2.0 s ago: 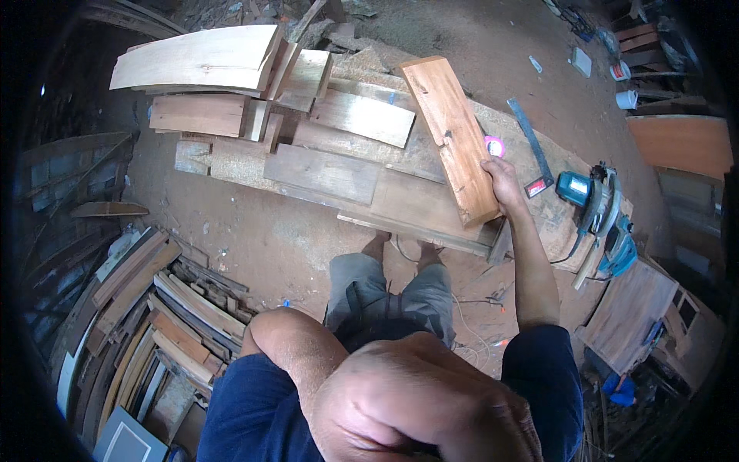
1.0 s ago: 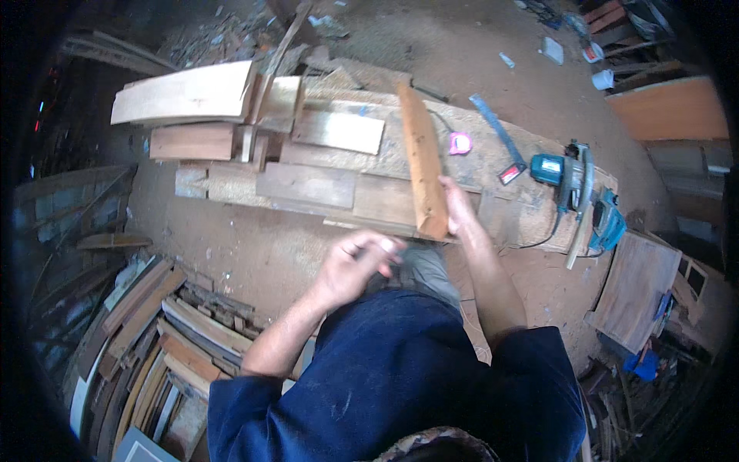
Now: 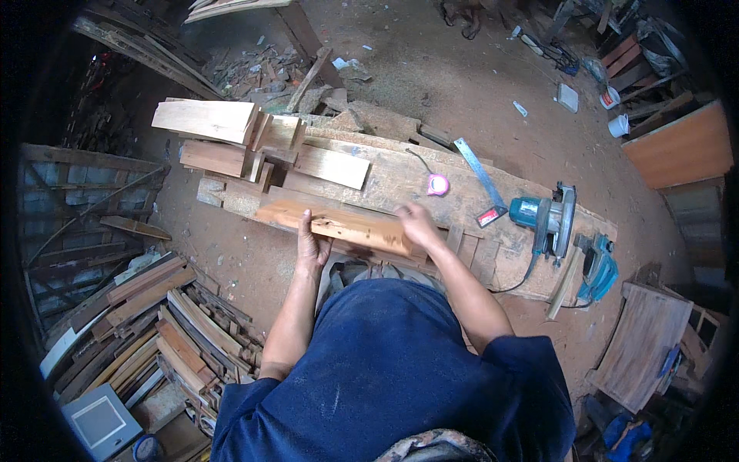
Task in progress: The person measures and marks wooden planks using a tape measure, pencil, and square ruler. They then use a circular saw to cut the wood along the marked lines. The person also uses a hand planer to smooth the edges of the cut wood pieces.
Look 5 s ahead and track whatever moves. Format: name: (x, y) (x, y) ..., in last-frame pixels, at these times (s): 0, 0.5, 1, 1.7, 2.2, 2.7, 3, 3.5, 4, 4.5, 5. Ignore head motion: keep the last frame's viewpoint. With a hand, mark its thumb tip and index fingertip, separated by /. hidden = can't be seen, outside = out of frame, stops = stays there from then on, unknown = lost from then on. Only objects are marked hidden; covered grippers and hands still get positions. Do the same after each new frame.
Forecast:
reddish knotty wooden plank: (337, 226) (285, 207) (281, 195) (298, 194) (363, 193) (364, 160) (338, 161) (345, 161) stops
pale wooden plank: (212, 157) (212, 157) (212, 157) (212, 157) (212, 157) (212, 157) (212, 157) (214, 163) (233, 192) (294, 242) (345, 239)
left hand: (301, 215)/(316, 210) (271, 203)/(273, 199) (271, 185)/(268, 189) (273, 195)/(285, 194) (277, 215)/(282, 223) (248, 244)/(254, 248) (236, 186)/(229, 198) (227, 151)/(209, 179) (238, 193)/(240, 198) (258, 228)/(286, 217) (316, 230)/(330, 222)
right hand: (388, 214)/(390, 210) (364, 206)/(363, 188) (356, 189)/(357, 172) (362, 189)/(356, 192) (415, 205)/(418, 201) (413, 148)/(425, 152) (385, 160)/(400, 159) (367, 217)/(378, 213) (337, 224)/(349, 214) (368, 270)/(354, 253) (424, 265)/(432, 256)

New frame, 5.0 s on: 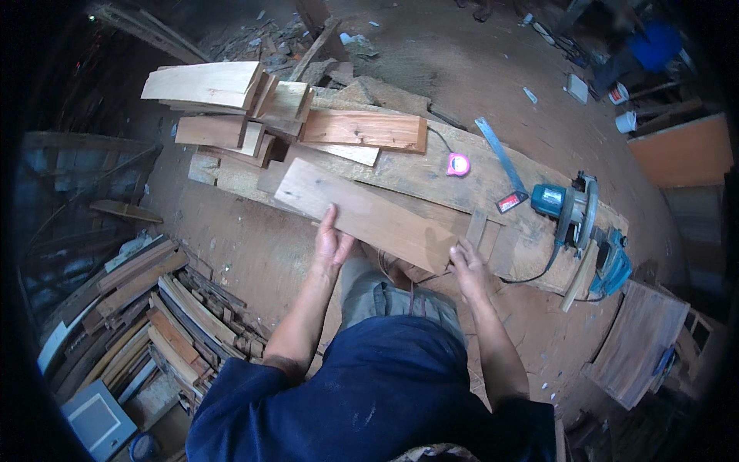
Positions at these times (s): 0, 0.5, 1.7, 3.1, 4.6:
pale wooden plank: (365, 216) (381, 227) (382, 222) (407, 237) (407, 232)
pink and turquoise tape measure: (458, 164) (458, 164) (458, 164) (458, 164) (500, 251)
left hand: (331, 205)/(346, 197) (289, 182)/(306, 182) (309, 206)/(311, 193) (331, 215)/(330, 211) (332, 209)/(334, 211)
right hand: (451, 250)/(459, 239) (458, 262)/(463, 247) (447, 263)/(454, 245) (471, 197)/(487, 185) (487, 242)/(512, 242)

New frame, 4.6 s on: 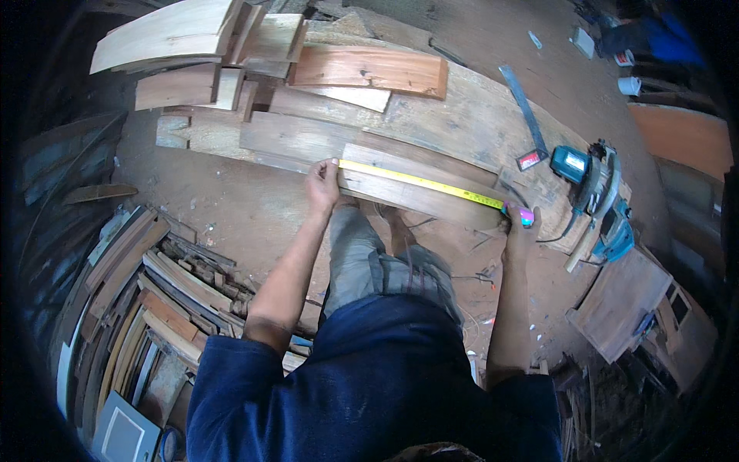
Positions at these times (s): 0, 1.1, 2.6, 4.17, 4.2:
pale wooden plank: (421, 187) (417, 188) (389, 169) (415, 177) (414, 178)
pink and turquoise tape measure: (523, 216) (499, 160) (454, 108) stops
left hand: (334, 162)/(335, 164) (426, 200)/(420, 172) (353, 177)/(335, 154) (369, 189)/(338, 131) (365, 189)/(334, 131)
right hand: (511, 205)/(532, 204) (477, 153)/(498, 149) (463, 207)/(483, 187) (501, 223)/(525, 183) (500, 225)/(523, 182)

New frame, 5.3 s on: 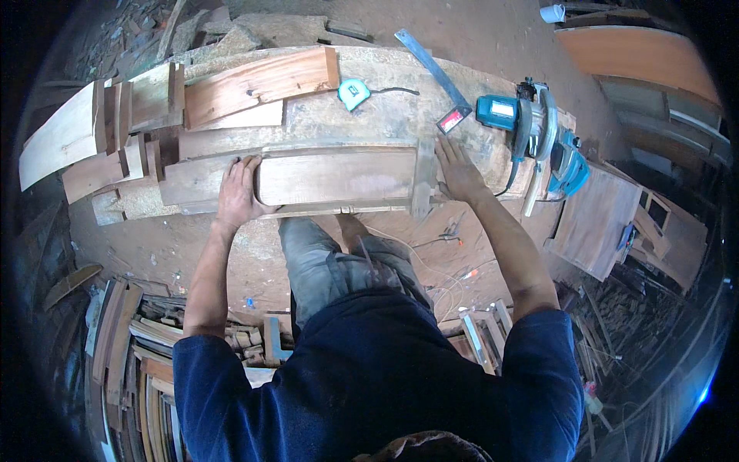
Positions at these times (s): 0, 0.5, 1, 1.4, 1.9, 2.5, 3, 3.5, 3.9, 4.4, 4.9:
pale wooden plank: (337, 177) (288, 191) (353, 159) (345, 190) (305, 190) (313, 177) (322, 173) (320, 175) (322, 177) (309, 179) (266, 266)
left hand: (276, 203)/(258, 155) (206, 232)/(182, 183) (283, 215)/(255, 164) (264, 219)/(256, 205) (262, 214)/(260, 211) (268, 173)/(259, 150) (257, 178)/(228, 174) (275, 204)/(226, 165) (280, 208)/(234, 171) (240, 208)/(217, 164) (200, 288)/(195, 253)
right hand: (442, 183)/(440, 142) (405, 178)/(419, 134) (354, 182)/(357, 156) (430, 185)/(399, 167) (403, 190)/(394, 179) (398, 177)/(402, 173) (411, 177)/(429, 168) (402, 181)/(427, 166) (405, 182)/(432, 168) (411, 178)/(429, 164) (318, 173)/(318, 177)

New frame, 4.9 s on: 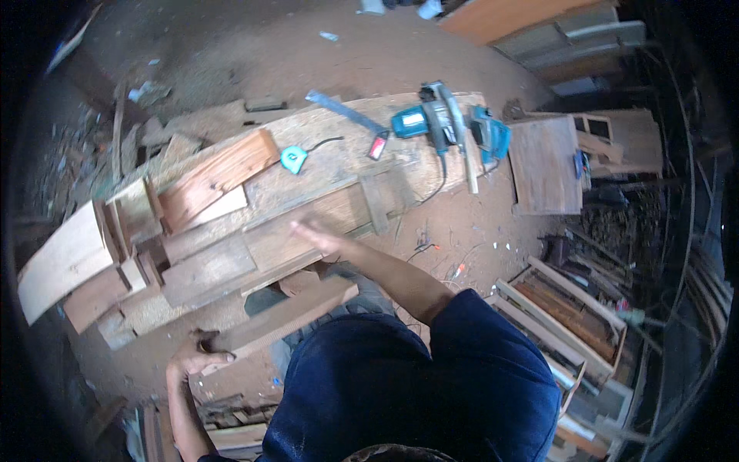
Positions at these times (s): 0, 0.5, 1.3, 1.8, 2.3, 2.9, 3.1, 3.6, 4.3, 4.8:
pale wooden plank: (281, 321) (278, 259) (272, 232) (265, 235) (280, 246) (291, 247) stops
blue electric hand planer: (490, 135) (490, 135) (490, 135) (490, 135) (475, 139) (500, 209) (493, 199) (459, 185) (365, 213) (362, 212)
black power cord with orange plug: hidden hidden hidden hidden hidden (440, 243) (440, 243) (440, 243) (369, 300) (395, 308)
left hand: (232, 361)/(214, 337) (195, 276)/(212, 279) (293, 210)/(306, 223) (282, 229)/(297, 240) (312, 237)/(313, 229) (314, 259)/(307, 258) (327, 249)/(320, 248) (368, 241)/(360, 236) (387, 316)/(387, 325) (403, 317)/(419, 326)
right hand: (293, 232)/(293, 237) (334, 249)/(335, 233) (440, 187)/(433, 183) (491, 148)/(501, 143) (497, 144)/(499, 142) (531, 201)/(515, 200) (532, 196)/(512, 195) (498, 160)/(474, 172) (368, 214)/(365, 214) (401, 268)/(400, 271)

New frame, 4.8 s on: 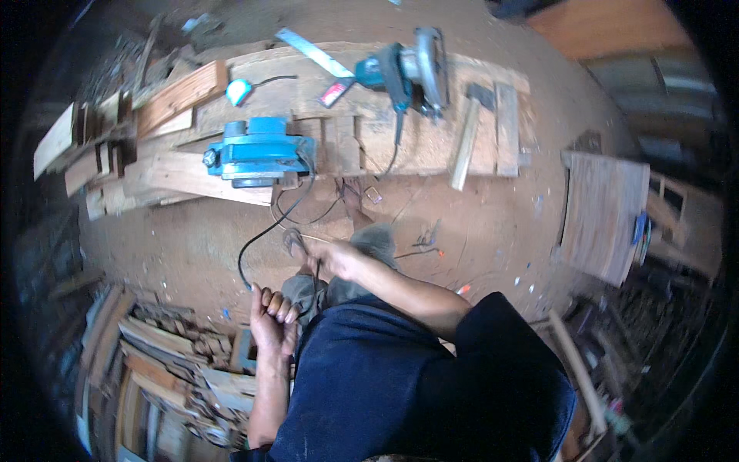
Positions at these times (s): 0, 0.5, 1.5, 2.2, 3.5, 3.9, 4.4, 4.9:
black power cord with orange plug: (246, 271) (295, 290) (371, 363) (329, 348) (301, 266) (434, 363) (487, 391) (494, 370)
white power strip: hidden (306, 164) (306, 164) (306, 164) (270, 240) (313, 158) (454, 91) (451, 177)
left hand: (247, 286)/(261, 307) (258, 296)/(250, 278) (171, 246)/(154, 239) (202, 250)/(192, 240) (269, 272)/(266, 253) (338, 351)/(353, 293) (514, 336)/(515, 301) (507, 326)/(507, 316)
right hand: (314, 240)/(316, 244) (307, 282)/(305, 281) (449, 385)/(447, 386) (386, 406)/(381, 402) (293, 283)/(291, 289) (414, 385)/(413, 369) (484, 408)/(485, 391) (493, 402)/(491, 393)

